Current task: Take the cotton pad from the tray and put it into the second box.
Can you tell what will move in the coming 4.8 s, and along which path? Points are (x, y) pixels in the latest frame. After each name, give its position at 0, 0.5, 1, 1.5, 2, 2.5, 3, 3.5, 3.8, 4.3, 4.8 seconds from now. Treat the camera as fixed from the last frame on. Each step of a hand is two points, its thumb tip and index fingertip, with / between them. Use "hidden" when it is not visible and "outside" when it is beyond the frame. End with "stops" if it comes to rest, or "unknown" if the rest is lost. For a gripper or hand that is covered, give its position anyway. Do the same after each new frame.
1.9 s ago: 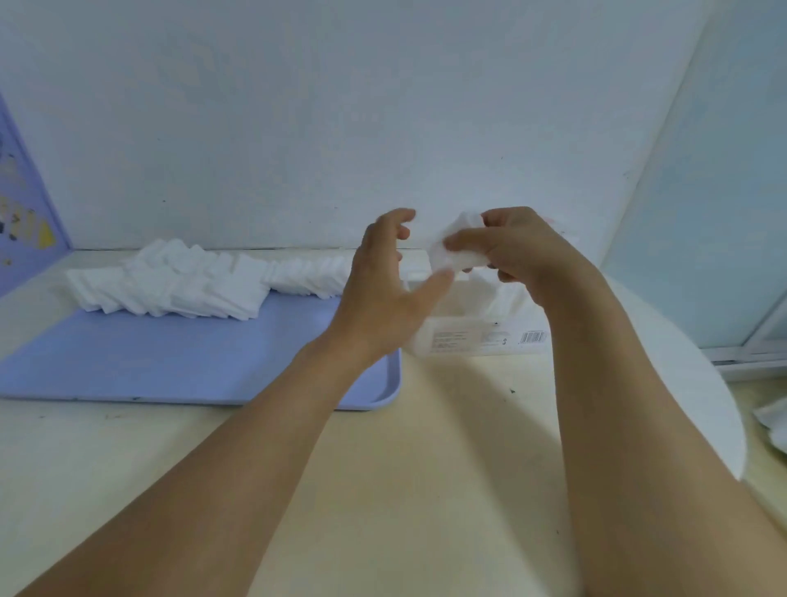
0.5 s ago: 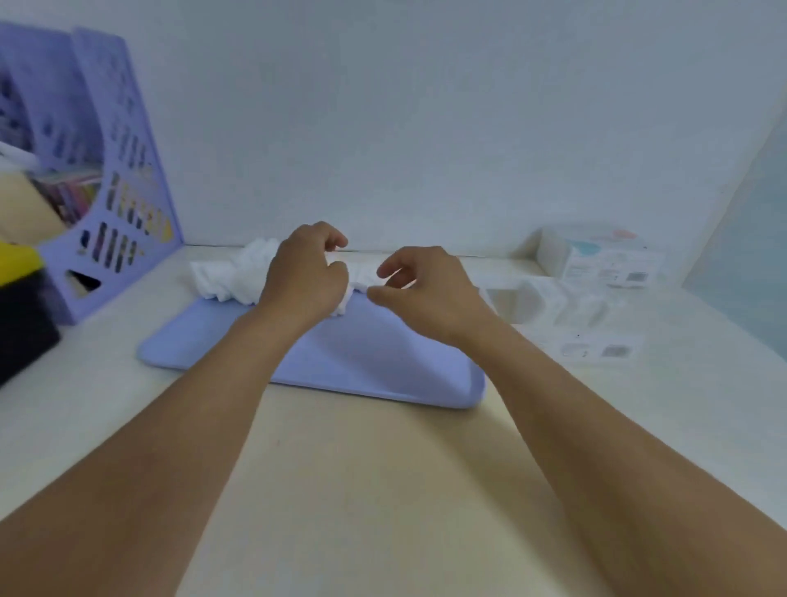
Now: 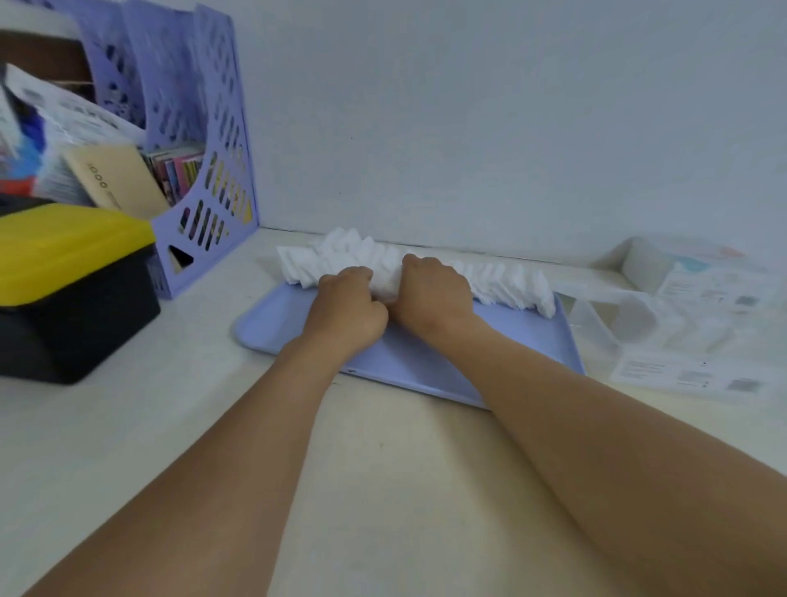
stack of white cotton pads: (386, 281) (373, 277) (436, 249) (526, 287) (558, 282) (545, 295) (546, 298) (542, 315) (544, 317) (546, 312) (549, 310)
left hand: (369, 308)/(370, 291) (358, 301)/(352, 249) (399, 252)/(385, 235) (513, 294)/(511, 284) (520, 321)/(516, 296) (512, 315)/(526, 296) (511, 295)/(527, 294) (515, 304)/(537, 309) (518, 305)/(541, 311) (515, 301)/(526, 301) (519, 301)/(534, 304)
right hand: (381, 291)/(407, 277) (395, 284)/(400, 293) (445, 249)/(458, 280) (519, 265)/(512, 298) (565, 243)/(540, 258) (534, 277)/(535, 287) (539, 278)/(531, 282) (538, 298)/(520, 270) (546, 296)/(534, 287) (562, 288)/(552, 281) (543, 288)/(553, 249)

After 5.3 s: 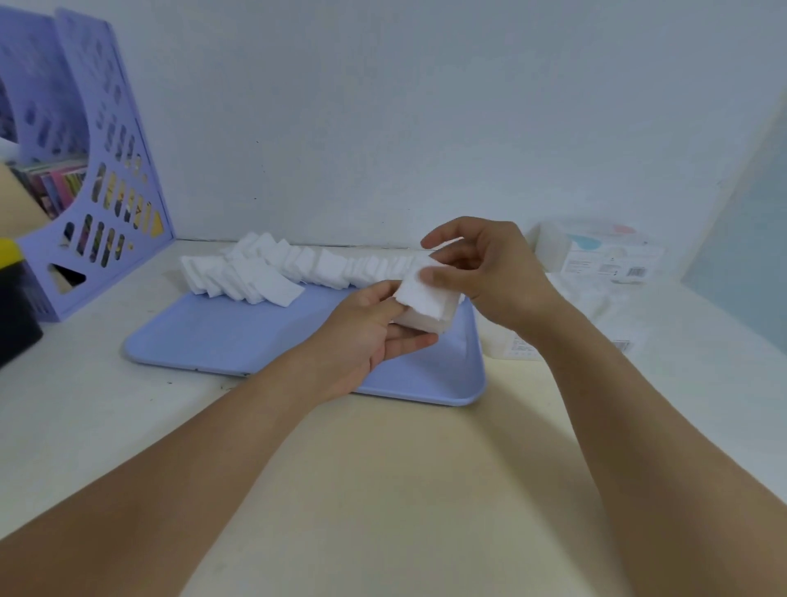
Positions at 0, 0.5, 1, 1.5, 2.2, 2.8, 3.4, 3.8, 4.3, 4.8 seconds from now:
stack of white cotton pads: (427, 294) (415, 300) (390, 280) (373, 276) (369, 285) (373, 292) (381, 280) (397, 273) (385, 274) (390, 276)
left hand: (414, 297)/(429, 285) (409, 282)/(446, 283) (385, 284)/(389, 259) (364, 292)/(387, 260) (369, 284)/(402, 269) (372, 292)/(402, 273) (364, 257)/(399, 268) (388, 262)/(412, 271) (389, 265)/(414, 276) (394, 273)/(411, 276)
right hand: (423, 276)/(427, 251) (416, 230)/(415, 213) (400, 280)/(400, 253) (390, 293)/(390, 249) (401, 294)/(389, 255) (384, 308)/(389, 282) (406, 294)/(412, 291) (409, 280)/(415, 277) (372, 296)/(396, 281) (407, 264)/(407, 280)

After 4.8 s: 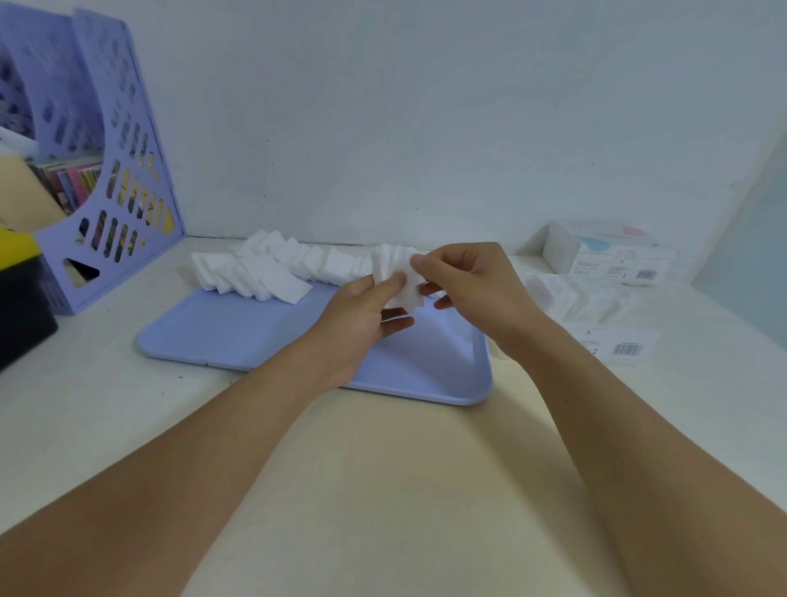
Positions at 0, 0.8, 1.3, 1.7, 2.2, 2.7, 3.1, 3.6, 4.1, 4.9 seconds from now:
stack of white cotton pads: (397, 275) (415, 287) (408, 298) (404, 279) (422, 303) (509, 252) (526, 305) hidden hidden hidden
stack of white cotton pads: (247, 277) (247, 277) (247, 277) (247, 277) (247, 277) (247, 277) (247, 277) (247, 277) (247, 277) (227, 267)
left hand: (401, 272)/(418, 275) (403, 280)/(414, 279) (409, 285)/(439, 286) (383, 276)/(408, 274) (406, 272)/(422, 266) (503, 230)/(483, 199) (522, 322)/(512, 301) (521, 328)/(511, 329) (489, 283)/(476, 267) (218, 288)/(212, 246)
right hand: (415, 263)/(414, 279) (430, 265)/(430, 271) (412, 239)/(423, 243) (410, 273)/(417, 242) (397, 266)/(407, 243) (510, 239)/(500, 252) (510, 288)/(545, 287) (499, 302)/(552, 245) (499, 252)/(528, 213) (225, 288)/(265, 272)

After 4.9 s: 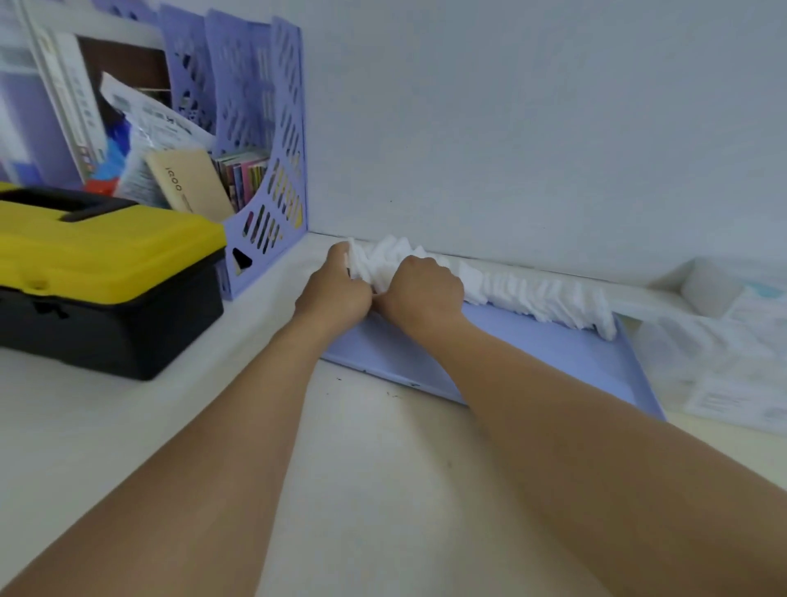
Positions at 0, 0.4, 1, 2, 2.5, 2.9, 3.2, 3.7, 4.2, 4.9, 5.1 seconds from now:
stack of white cotton pads: (366, 271) (375, 272) (506, 308) (597, 285) (599, 290) (601, 298) (617, 291) (598, 307) (606, 298) (688, 295) (678, 310)
left hand: (365, 292)/(355, 248) (379, 284)/(368, 252) (489, 303)/(486, 305) (583, 307)/(598, 291) (574, 294)/(593, 294) (577, 327)/(599, 315) (580, 323)/(600, 312) (586, 307)/(603, 309) (618, 317)/(633, 308) (733, 393)/(701, 370) (703, 388)/(688, 381)
right hand: (365, 292)/(401, 280) (399, 285)/(403, 295) (571, 307)/(600, 334) (617, 296)/(598, 286) (610, 299)/(602, 282) (605, 314)/(604, 282) (643, 283)/(640, 268) (602, 314)/(612, 289) (606, 270)/(591, 265) (690, 280)/(693, 300) (674, 296)/(698, 315)

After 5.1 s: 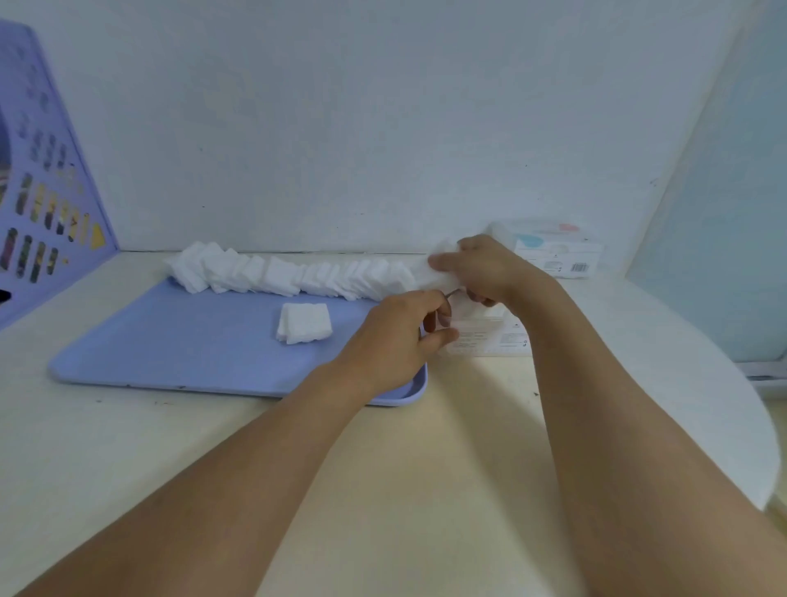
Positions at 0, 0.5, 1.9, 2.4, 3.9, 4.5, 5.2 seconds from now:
stack of white cotton pads: (443, 268) (461, 295) (464, 307) (462, 316) hidden hidden hidden
small stack of white cotton pads: (305, 322) (305, 322) (305, 322) (305, 322) (378, 262) (383, 252) (378, 256)
left hand: (455, 331)/(444, 327) (452, 329)/(438, 329) (453, 328)/(443, 327) (453, 330)/(442, 327) (386, 279)/(381, 260) (351, 247)/(365, 252) (368, 252)/(382, 241)
right hand: (431, 257)/(450, 270) (443, 297)/(477, 293) (444, 281)/(431, 283) (449, 296)/(445, 311) (374, 266)/(404, 278) (386, 249)/(390, 251) (411, 191)/(419, 187)

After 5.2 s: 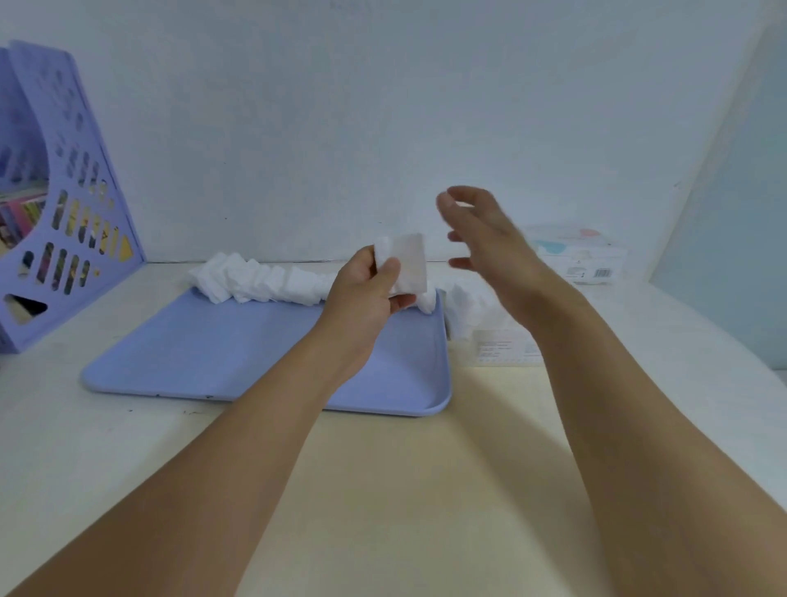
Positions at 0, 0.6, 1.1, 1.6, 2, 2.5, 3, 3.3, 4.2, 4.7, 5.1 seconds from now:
small stack of white cotton pads: (401, 265) (500, 231) (460, 286) (464, 289) (482, 288) (461, 292) (459, 293) (460, 291) hidden hidden hidden
open clear plastic box: (523, 327) (523, 327) (524, 327) (523, 326) (525, 328) (528, 324) (523, 327) (523, 327) (522, 323) (523, 312) (523, 312)
left hand: (391, 261)/(405, 250) (484, 315)/(446, 270) (479, 332)/(450, 340) (476, 330)/(463, 340) (482, 329)/(468, 339) (486, 330)/(477, 336) (486, 331)/(475, 337) (487, 334)/(477, 338) (483, 328)/(475, 322) (382, 294)/(390, 280) (358, 305)/(362, 295)
right hand: (436, 199)/(442, 195) (494, 210)/(483, 237) (449, 272)/(463, 290) (460, 281)/(472, 293) (474, 287)/(493, 297) (482, 309)/(484, 302) (465, 321)/(479, 325) (459, 300)/(473, 323) (458, 269)/(448, 283) (449, 272)/(448, 258) (389, 313)/(404, 281)

